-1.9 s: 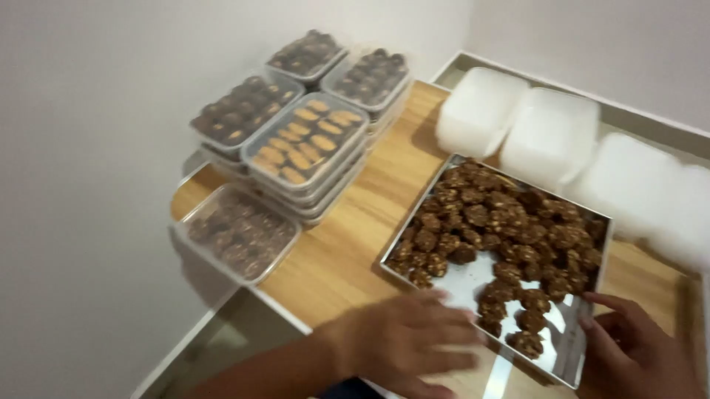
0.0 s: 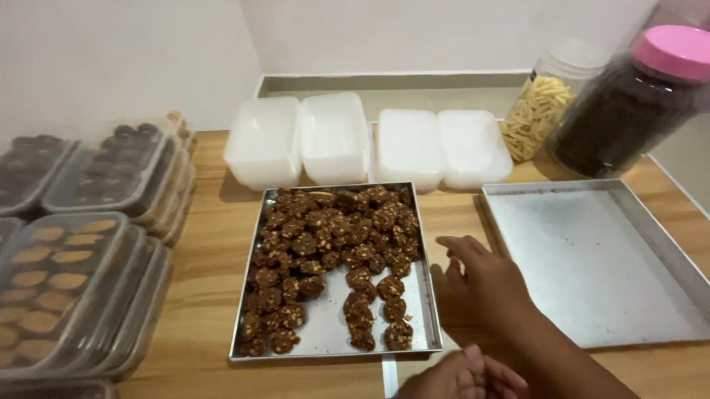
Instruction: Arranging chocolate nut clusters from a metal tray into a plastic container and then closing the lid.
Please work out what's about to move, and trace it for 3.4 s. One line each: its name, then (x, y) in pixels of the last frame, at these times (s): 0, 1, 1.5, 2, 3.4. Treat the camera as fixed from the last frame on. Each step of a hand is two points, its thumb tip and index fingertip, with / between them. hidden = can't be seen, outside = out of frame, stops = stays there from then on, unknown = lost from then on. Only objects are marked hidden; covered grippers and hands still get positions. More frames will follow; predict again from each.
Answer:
right hand: (446, 265)/(439, 241) (434, 271)/(433, 249) (433, 273)/(432, 254) (430, 273)/(429, 254) (428, 278)/(431, 265)

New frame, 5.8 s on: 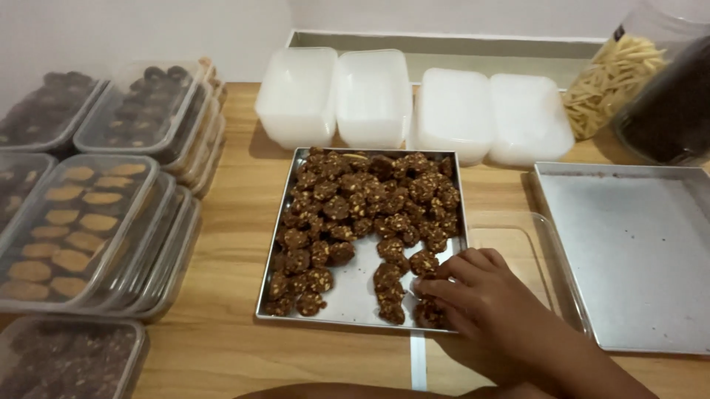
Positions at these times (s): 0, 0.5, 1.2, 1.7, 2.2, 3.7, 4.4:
chocolate nut cluster: (429, 314) (433, 311) (498, 222) (477, 234) (474, 231) (468, 234) (468, 234)
chocolate nut cluster: (423, 288) (423, 288) (423, 288) (423, 288) (423, 288) (441, 254) (504, 227)
right hand: (436, 312)/(415, 288) (434, 316)/(426, 309) (497, 233)/(498, 224) (472, 247)/(469, 235) (476, 244)/(471, 234) (480, 252)/(470, 233) (497, 236)/(500, 231)

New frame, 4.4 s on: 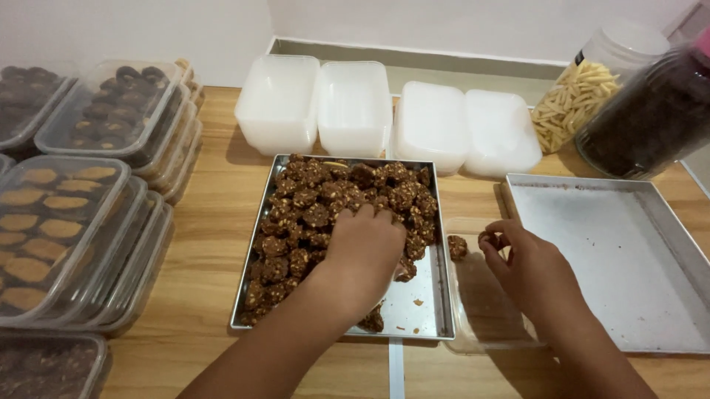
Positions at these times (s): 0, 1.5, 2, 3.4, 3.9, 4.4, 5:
chocolate nut cluster: (490, 239) (476, 246) stops
left hand: (399, 269)/(391, 244) (353, 268)/(371, 273) (378, 259)/(392, 252) (390, 252)/(417, 244) (361, 240)/(382, 236) (370, 268)/(388, 263) (380, 272)/(394, 264)
right hand: (484, 248)/(486, 243) (490, 247)/(482, 235) (482, 235)/(484, 225) (501, 256)/(503, 244) (503, 254)/(496, 240) stops

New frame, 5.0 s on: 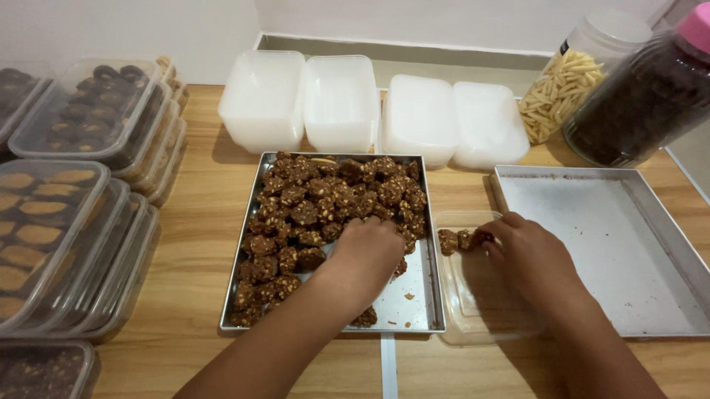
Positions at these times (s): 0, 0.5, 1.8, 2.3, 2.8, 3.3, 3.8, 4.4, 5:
chocolate nut cluster: (398, 266) (398, 266) (458, 263) (450, 262) (447, 261) (440, 264) stops
chocolate nut cluster: (365, 317) (365, 317) (365, 317) (365, 317) (365, 317) (365, 317) (365, 307) (452, 243) (470, 244)
left hand: (371, 267)/(385, 259) (373, 269)/(386, 257) (392, 281)/(391, 240) (360, 303)/(358, 287) (361, 309)/(363, 295) (359, 304)/(359, 290) (370, 308)/(366, 296) (454, 249)/(444, 242) (374, 304)/(355, 282)
right hand: (489, 244)/(484, 232) (489, 239)/(486, 227) (460, 283)/(458, 250) (456, 281)/(452, 248) (456, 285)/(450, 255) (462, 266)/(455, 246) (468, 246)/(467, 238) (458, 266)/(460, 247) (478, 246)/(474, 241)

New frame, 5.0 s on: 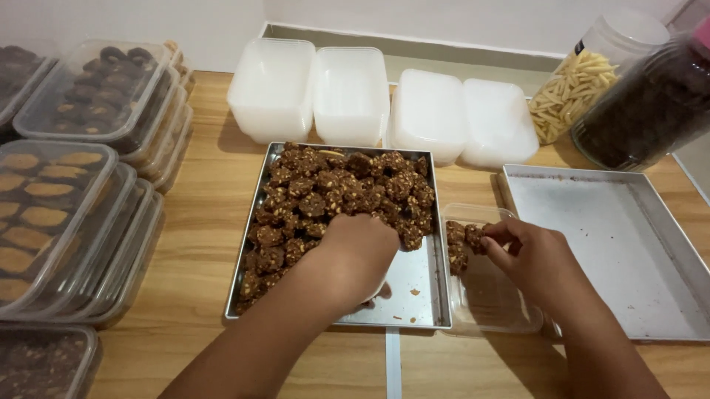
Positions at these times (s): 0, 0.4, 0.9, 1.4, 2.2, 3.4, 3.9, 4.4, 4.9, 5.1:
chocolate nut cluster: (479, 243) (475, 259) (477, 273) (492, 256) (502, 261) (509, 259) stops
chocolate nut cluster: hidden hidden hidden hidden hidden (469, 233) (497, 231) (488, 257) stops
left hand: (383, 300)/(365, 277) (364, 294)/(361, 282) (354, 300)/(364, 280) (359, 297)/(364, 286) (355, 305)/(362, 280) (470, 249)/(462, 217) (488, 249)/(467, 189) (476, 246)/(466, 196) (477, 246)/(467, 209) (475, 246)/(466, 213)
right hand: (488, 245)/(483, 240) (485, 250)/(483, 247) (482, 264)/(476, 268) (498, 249)/(496, 248) (497, 267)/(500, 270) (474, 275)/(494, 229) (489, 253)/(499, 216) (490, 274)/(478, 245) stops

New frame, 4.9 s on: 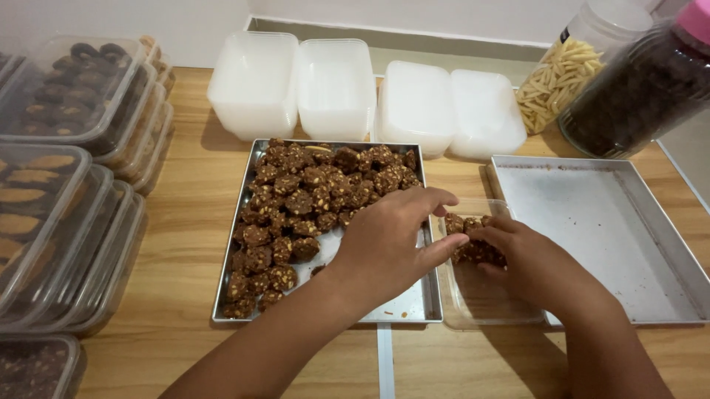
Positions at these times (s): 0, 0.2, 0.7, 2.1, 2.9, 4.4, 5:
left hand: (464, 241)/(454, 203) (463, 241)/(454, 207) (457, 252)/(452, 220) (450, 254)/(441, 223) (456, 311)/(449, 296) (344, 223)/(363, 219) (349, 223)/(368, 225)
right hand: (478, 266)/(465, 239) (480, 266)/(465, 240) (500, 266)/(487, 244) (485, 262)/(472, 236) (508, 255)/(506, 251) (465, 256)/(461, 247) (506, 211)/(502, 203)

